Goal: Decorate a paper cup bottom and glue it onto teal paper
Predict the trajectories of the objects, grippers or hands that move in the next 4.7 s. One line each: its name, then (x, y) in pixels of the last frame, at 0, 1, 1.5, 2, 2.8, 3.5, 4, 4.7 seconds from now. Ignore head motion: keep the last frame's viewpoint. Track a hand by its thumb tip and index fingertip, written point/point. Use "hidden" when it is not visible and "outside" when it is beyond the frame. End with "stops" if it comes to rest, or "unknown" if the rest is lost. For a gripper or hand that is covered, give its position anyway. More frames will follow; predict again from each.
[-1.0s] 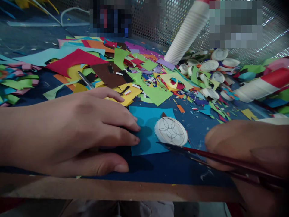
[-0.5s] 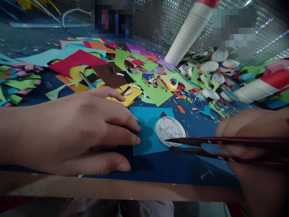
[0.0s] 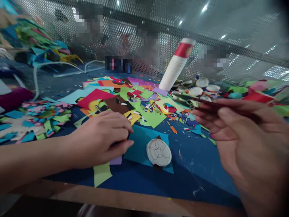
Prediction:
dark red thread snips: hidden (173, 108) (183, 104) (171, 110) (170, 113) (172, 112) (172, 111) (192, 107)
left hand: (131, 140)/(127, 145) (154, 109)/(147, 115) (144, 87)/(136, 99) unknown

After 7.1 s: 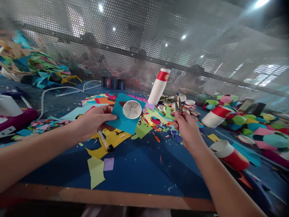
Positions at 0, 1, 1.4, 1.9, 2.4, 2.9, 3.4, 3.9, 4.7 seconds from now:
teal paper with decorated white cup bottom: (127, 113) (129, 126) (131, 129) (132, 131) (132, 131) (132, 130) (130, 130) stops
dark red thread snips: (179, 107) (149, 129) (153, 129) (153, 129) (153, 129) (153, 129) (154, 131) stops
left hand: (120, 116)/(117, 114) (126, 126)/(128, 122) (125, 131)/(130, 128) (127, 133)/(132, 129) (126, 133)/(131, 129) (127, 133)/(131, 128) (125, 132)/(129, 129) stops
right hand: (174, 109)/(174, 115) (148, 122)/(147, 136) (151, 124)/(149, 138) (152, 124)/(149, 139) (152, 125)/(150, 140) stops

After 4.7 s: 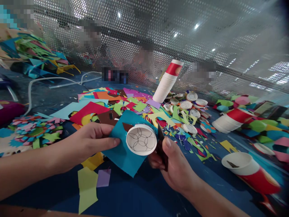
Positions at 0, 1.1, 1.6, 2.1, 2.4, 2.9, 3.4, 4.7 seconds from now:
teal paper with decorated white cup bottom: (131, 142) (131, 144) (131, 147) (125, 152) (123, 153) (121, 154) (121, 155) (116, 168)
dark red thread snips: (162, 143) (160, 145) (159, 144) (155, 147) (153, 149) (152, 150) (151, 151) (145, 155)
left hand: (124, 142)/(131, 137) (123, 148)/(131, 147) (122, 150)/(129, 151) (118, 149)/(119, 156) (115, 148)/(118, 152) (112, 145)/(114, 152) (111, 147)/(112, 154) (106, 155)/(102, 164)
right hand: (162, 138)/(157, 156) (160, 137)/(161, 157) (157, 138)/(156, 157) (153, 141)/(155, 158) (151, 142)/(154, 159) (149, 145)/(154, 160) (146, 145)/(153, 159) (141, 150)/(147, 162)

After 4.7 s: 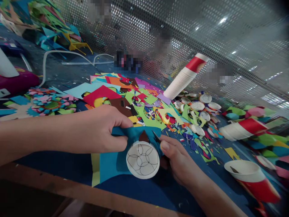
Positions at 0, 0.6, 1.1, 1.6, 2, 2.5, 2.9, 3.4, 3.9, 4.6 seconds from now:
teal paper with decorated white cup bottom: (131, 153) (130, 152) (143, 139) (142, 125) (145, 122) (146, 124) (146, 125) (146, 125) (148, 119) (153, 112)
dark red thread snips: (160, 146) (159, 147) (170, 142) (170, 144) (170, 141) (170, 139) (171, 140) (170, 139) (172, 134) (172, 125)
left hand: (122, 139)/(117, 147) (125, 138)/(127, 145) (132, 135)/(139, 120) (139, 116)/(133, 112) (136, 110)/(133, 108) (136, 112)/(132, 108) (136, 113)/(131, 109) (137, 114)/(131, 109) (142, 107)/(139, 104) (151, 103)/(145, 100)
right hand: (161, 140)/(159, 153) (158, 141)/(157, 155) (169, 132)/(166, 153) (171, 133)/(165, 152) (171, 131)/(166, 153) (169, 133)/(166, 153) (170, 132)/(168, 153) (167, 133)/(165, 152) (169, 124)/(169, 142) (170, 114)/(169, 132)

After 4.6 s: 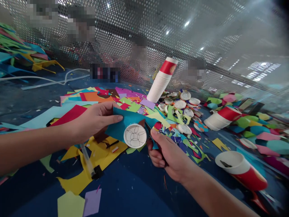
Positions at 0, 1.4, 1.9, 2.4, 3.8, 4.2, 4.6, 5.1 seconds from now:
teal paper with decorated white cup bottom: (131, 128) (128, 132) (128, 132) hidden (136, 123) (137, 125) stops
dark red thread snips: (153, 137) (147, 140) (146, 138) (144, 138) (152, 138) stops
left hand: (127, 118)/(120, 116) (129, 124)/(123, 119) (129, 124)/(123, 121) unknown
right hand: (148, 127)/(153, 145) (140, 133)/(148, 150) (141, 132)/(148, 148) (140, 131)/(146, 146) (148, 135)/(144, 141) (149, 134)/(151, 146) (149, 135)/(148, 141) (149, 135)/(154, 147)

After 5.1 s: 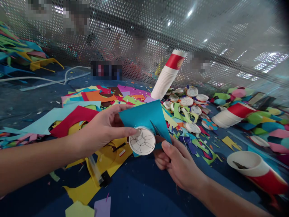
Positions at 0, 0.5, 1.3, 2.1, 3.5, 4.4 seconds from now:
teal paper with decorated white cup bottom: (145, 128) (144, 132) (144, 133) hidden (149, 133) (149, 133)
dark red thread snips: (162, 140) (160, 142) (160, 142) (157, 143) (160, 142) (162, 143)

